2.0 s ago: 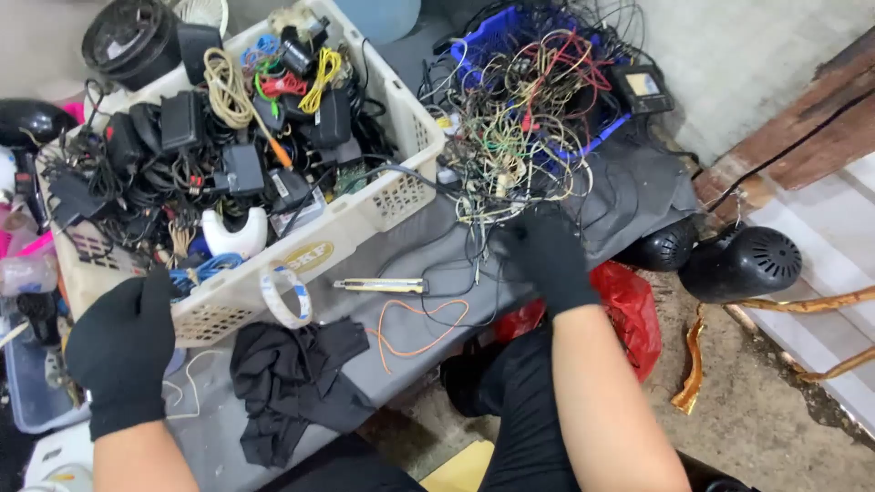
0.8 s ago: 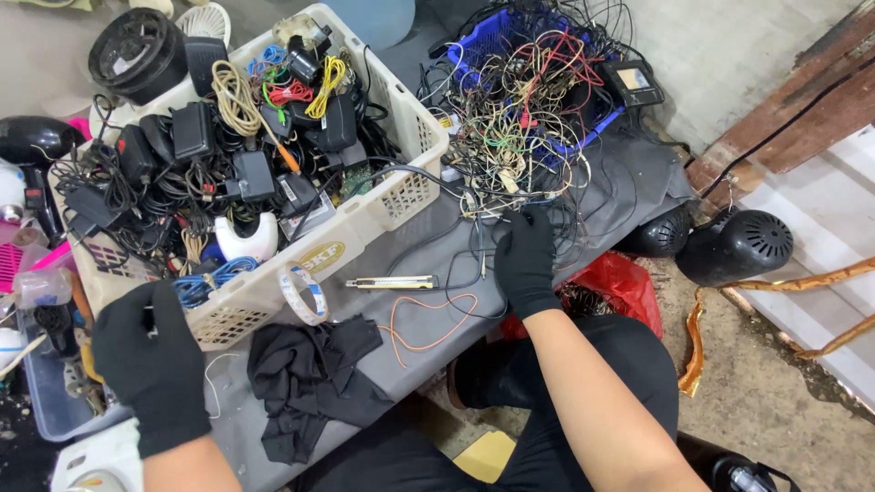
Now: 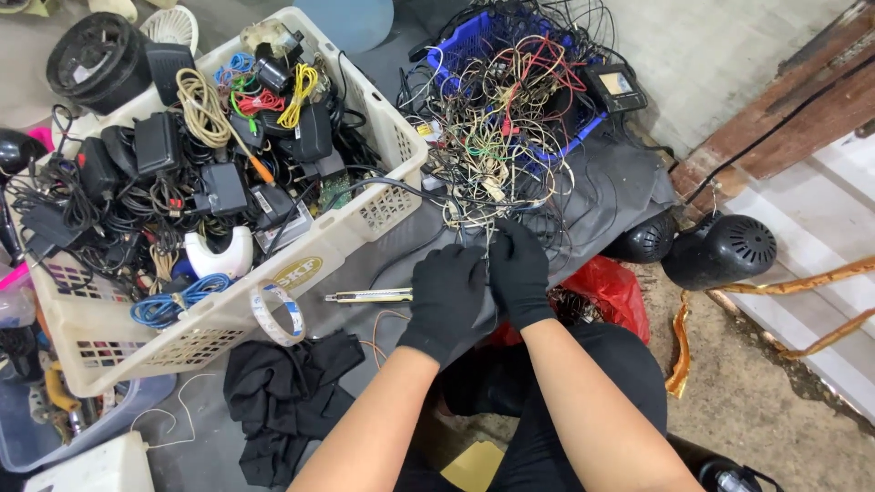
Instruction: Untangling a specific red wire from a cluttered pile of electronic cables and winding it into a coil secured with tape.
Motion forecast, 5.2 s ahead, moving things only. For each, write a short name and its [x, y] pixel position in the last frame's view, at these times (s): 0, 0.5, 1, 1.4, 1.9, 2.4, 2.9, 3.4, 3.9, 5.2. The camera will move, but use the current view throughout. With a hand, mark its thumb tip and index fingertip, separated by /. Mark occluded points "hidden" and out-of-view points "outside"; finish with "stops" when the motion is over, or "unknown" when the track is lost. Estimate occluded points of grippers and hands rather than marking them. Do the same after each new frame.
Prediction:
red wire with plug: [536, 68] [536, 68] [536, 68] [536, 68] [536, 68] [536, 68] [536, 68] [536, 68] [536, 68] outside
cream utility knife: [372, 295] [372, 295] [372, 295] [372, 295] [372, 295] [372, 295] [372, 295] [372, 295] [372, 316] [377, 317]
left hand: [484, 263]/[481, 255] [490, 255]/[484, 255] [456, 255]/[449, 250] [97, 291]/[95, 272] outside/[30, 342] [62, 317]/[77, 318] [158, 289]/[145, 271] [467, 266]/[453, 222] [487, 231]/[457, 207] [484, 227]/[457, 205]
right hand: [502, 233]/[499, 219] [497, 231]/[496, 222] [486, 238]/[487, 241] [481, 239]/[484, 247] [483, 242]/[485, 257] [482, 240]/[483, 255] [475, 235]/[481, 250] [472, 238]/[476, 227] [524, 221]/[518, 211] outside

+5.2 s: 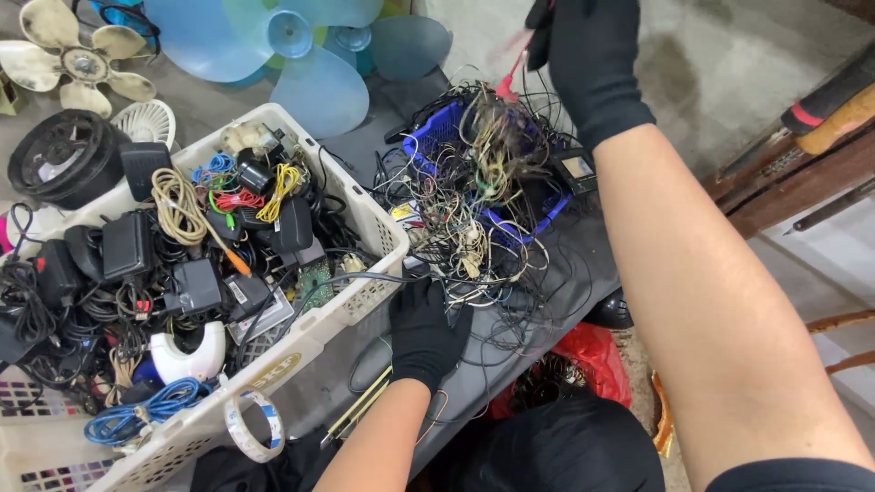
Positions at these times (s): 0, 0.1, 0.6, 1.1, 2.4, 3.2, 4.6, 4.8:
red wire with plug: [520, 61] [511, 72] [395, 67] [449, 264] [294, 393] [251, 437] outside outside
tangled bundle of thin cables: [479, 205] [482, 203] [484, 208] [487, 227] stops
left hand: [468, 307]/[441, 285] [471, 308]/[440, 283] [470, 310]/[439, 284] [478, 303]/[439, 272] outside outside outside outside
right hand: outside/[536, 20] outside [501, 6]/[473, 15] [514, 267]/[492, 273] outside outside outside outside

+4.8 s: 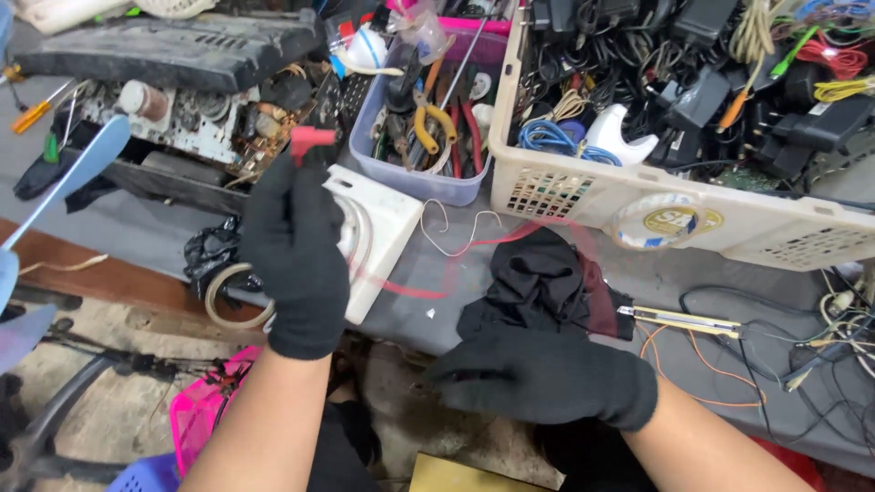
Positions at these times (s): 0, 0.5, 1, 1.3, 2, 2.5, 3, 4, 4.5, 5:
red wire with plug: [424, 280] [485, 266] [475, 242] [467, 254] [493, 252] [493, 253] [488, 248] [451, 229] [464, 236] [474, 269]
black cloth: [540, 284] [522, 322] [530, 292] [547, 285] [536, 283] [535, 280] [529, 283] [520, 285] [528, 312] [529, 288]
left hand: [307, 166]/[322, 154] [461, 234]/[461, 226] [468, 238]/[461, 235] [462, 216]/[463, 216] [497, 240]/[494, 234] [497, 234]/[495, 235] [485, 230]/[489, 241] [458, 215]/[459, 231] [485, 228]/[478, 237] [475, 234]/[481, 233]
right hand: [453, 397]/[429, 383] [497, 288]/[513, 259] [562, 214]/[561, 203] [602, 197]/[579, 189] [512, 206]/[500, 181] [568, 205]/[541, 195] [550, 192]/[515, 202] [541, 200]/[538, 220] [500, 259]/[504, 285] [536, 228]/[507, 216]

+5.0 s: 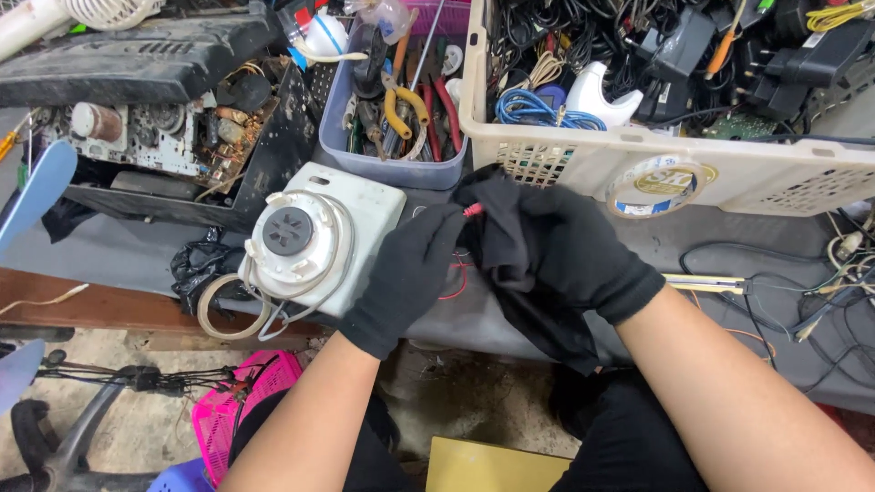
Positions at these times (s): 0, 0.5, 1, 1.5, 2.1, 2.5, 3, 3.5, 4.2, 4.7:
red wire with plug: [461, 253] [454, 292] [456, 295] [456, 296] [467, 253] [474, 227] [471, 217] [469, 206] [448, 234] [463, 257]
black cloth: [520, 267] [507, 282] [508, 284] [506, 281] [498, 283] [501, 281] [499, 285] [509, 267] [503, 268] [506, 280]
left hand: [458, 218]/[464, 215] [456, 218]/[458, 211] [459, 227]/[452, 205] [457, 231]/[451, 204] [460, 239]/[452, 213] [470, 240]/[469, 222] [471, 240]/[464, 219] [465, 225]/[463, 206] [431, 233]/[440, 243] [462, 223]/[452, 242]
right hand: [521, 203]/[491, 194] [470, 216]/[458, 214] [454, 216]/[438, 207] [468, 216]/[449, 213] [477, 212]/[457, 214] [482, 216]/[480, 206] [491, 204]/[470, 216] [478, 222]/[469, 244] [487, 219]/[486, 207] [483, 209]/[468, 192]

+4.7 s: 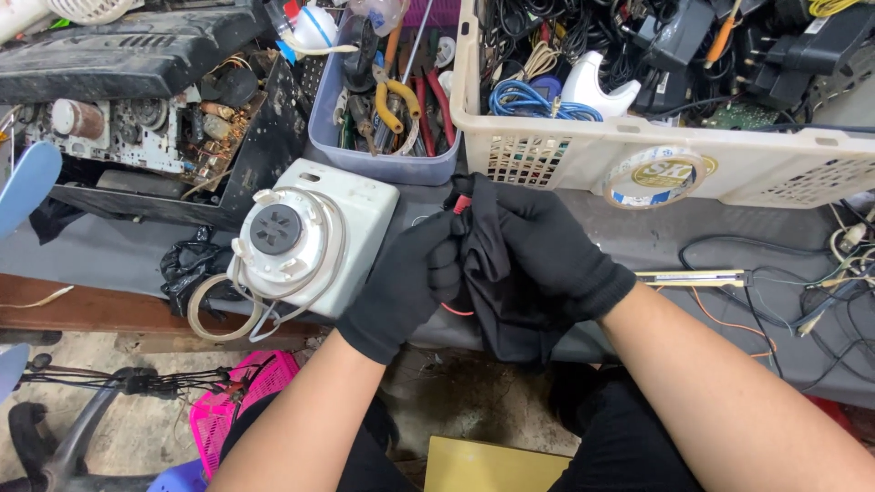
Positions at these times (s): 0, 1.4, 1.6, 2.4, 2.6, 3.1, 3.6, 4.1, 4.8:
red wire with plug: [457, 253] [439, 194] [418, 203] [386, 210] [397, 190] [392, 209] [332, 197] [339, 156] [250, 174]
black cloth: [500, 276] [502, 295] [491, 293] [478, 300] [490, 298] [477, 291] [465, 286] [467, 273] [501, 234]
left hand: [456, 218]/[445, 238] [447, 198]/[451, 193] [418, 182]/[415, 170] [396, 185]/[412, 195] [436, 195]/[452, 201] [372, 170]/[383, 172] [375, 181]/[400, 195] [389, 188]/[413, 212] [281, 170]/[292, 201]
right hand: [476, 204]/[461, 186] [446, 226]/[454, 261] [438, 233]/[448, 267] [407, 257]/[421, 291] [441, 245]/[455, 278] [423, 251]/[447, 296] [439, 260]/[443, 282] [445, 244]/[443, 261] [504, 183]/[489, 191]

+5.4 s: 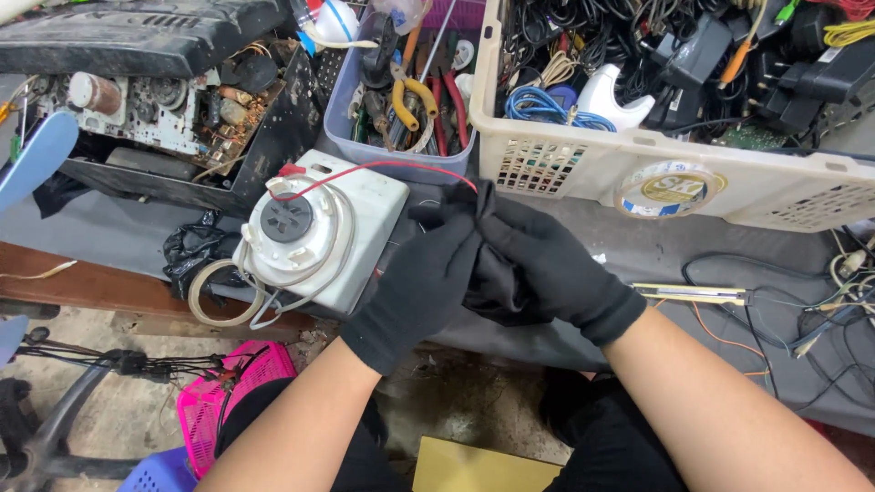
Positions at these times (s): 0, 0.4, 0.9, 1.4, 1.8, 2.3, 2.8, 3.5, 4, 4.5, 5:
red wire with plug: [410, 169] [432, 156] [435, 195] [402, 228] [411, 244] [451, 260] [451, 242] [440, 243] [434, 237] [501, 211] [490, 210]
left hand: [472, 237]/[474, 218] [486, 250]/[483, 263] [462, 216]/[463, 175] [313, 165]/[344, 188] [400, 198]/[420, 216] [453, 232]/[451, 243] [449, 202]/[466, 202] [445, 201]/[452, 219] [441, 201]/[449, 214] [500, 224]/[514, 234] [455, 205]/[461, 237]
right hand: [476, 228]/[461, 219] [479, 177]/[453, 195] [514, 188]/[507, 231] [506, 216]/[497, 212] [515, 234]/[534, 212] [490, 242]/[475, 203] [504, 200]/[499, 218] [443, 256]/[449, 299] [440, 268]/[439, 284] [491, 194]/[478, 207] [501, 192]/[489, 204]

